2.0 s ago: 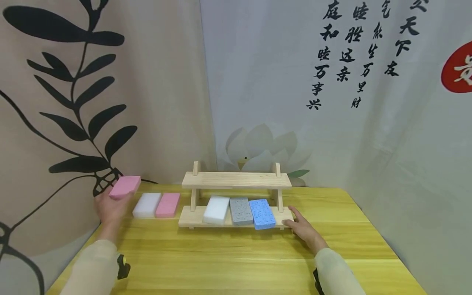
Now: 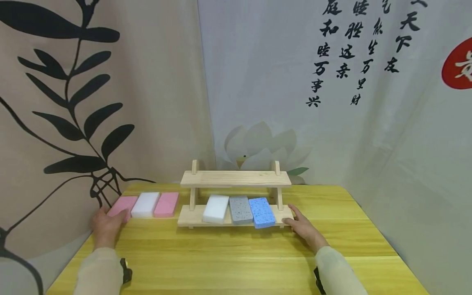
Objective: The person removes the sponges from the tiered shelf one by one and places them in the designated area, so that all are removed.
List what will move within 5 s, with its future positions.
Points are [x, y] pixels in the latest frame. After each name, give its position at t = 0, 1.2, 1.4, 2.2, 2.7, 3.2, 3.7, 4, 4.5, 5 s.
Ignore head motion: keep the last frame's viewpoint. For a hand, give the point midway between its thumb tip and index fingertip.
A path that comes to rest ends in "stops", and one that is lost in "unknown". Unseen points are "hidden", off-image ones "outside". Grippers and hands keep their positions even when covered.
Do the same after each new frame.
left hand: [111, 208] [132, 186] [137, 182] [167, 187] [196, 201] [203, 205] [205, 207] [207, 208] [209, 211] [210, 212]

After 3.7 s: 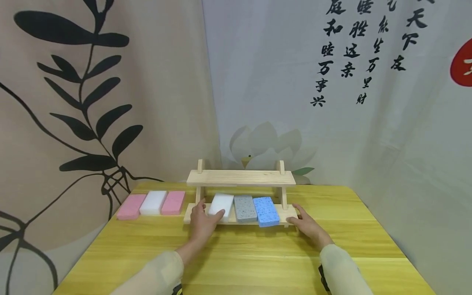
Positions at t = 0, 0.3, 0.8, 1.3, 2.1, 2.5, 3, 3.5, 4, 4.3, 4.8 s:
white sponge: [221, 206] [221, 206] [221, 205] [221, 205] [221, 205] [220, 205] [216, 204] [206, 207] [190, 209] [177, 211] [167, 215]
left hand: [210, 205] [212, 206] [214, 209] [215, 210] [216, 211] [215, 210] [210, 210] [200, 213] [182, 216] [168, 217] [159, 223]

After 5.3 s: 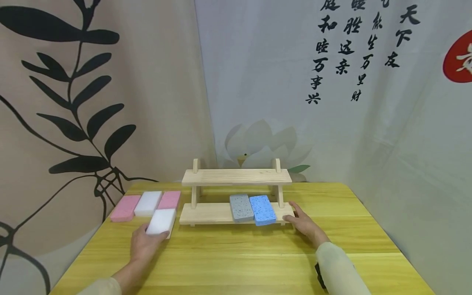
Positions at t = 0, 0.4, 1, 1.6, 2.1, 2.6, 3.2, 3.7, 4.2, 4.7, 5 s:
left hand: [154, 229] [153, 231] [150, 223] [164, 214] [188, 207] [208, 206] [232, 211] [238, 211] stops

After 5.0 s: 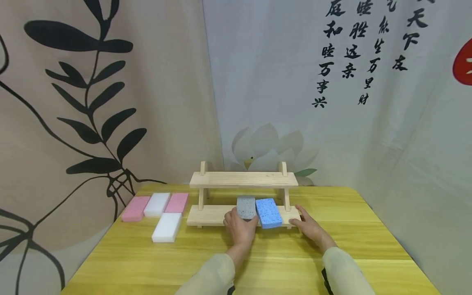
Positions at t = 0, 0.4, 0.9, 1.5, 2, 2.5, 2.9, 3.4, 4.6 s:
gray sponge: [246, 208] [240, 206] [236, 207] [228, 210] [219, 212] [207, 215] [198, 216] [176, 214] [139, 223]
left hand: [243, 212] [237, 211] [233, 213] [223, 215] [214, 216] [201, 219] [192, 220] [169, 219] [131, 226]

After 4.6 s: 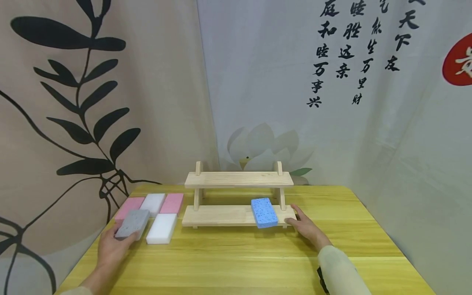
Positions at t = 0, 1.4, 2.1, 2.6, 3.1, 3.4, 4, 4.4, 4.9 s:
left hand: [125, 228] [132, 225] [147, 218] [168, 215] [192, 212] [207, 211] [231, 210] [240, 211] [251, 214]

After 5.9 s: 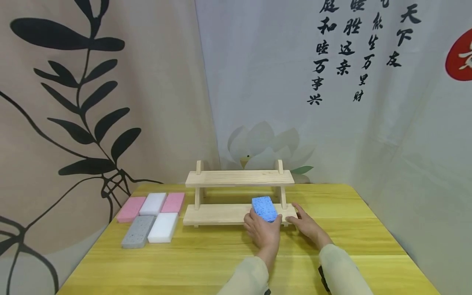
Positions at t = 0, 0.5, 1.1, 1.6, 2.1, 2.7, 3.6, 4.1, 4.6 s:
blue sponge: [265, 209] [266, 210] [259, 208] [253, 207] [244, 208] [228, 211] [197, 215] [171, 216] [157, 215]
left hand: [262, 211] [263, 212] [256, 212] [249, 211] [238, 212] [221, 215] [190, 217] [163, 218] [149, 218]

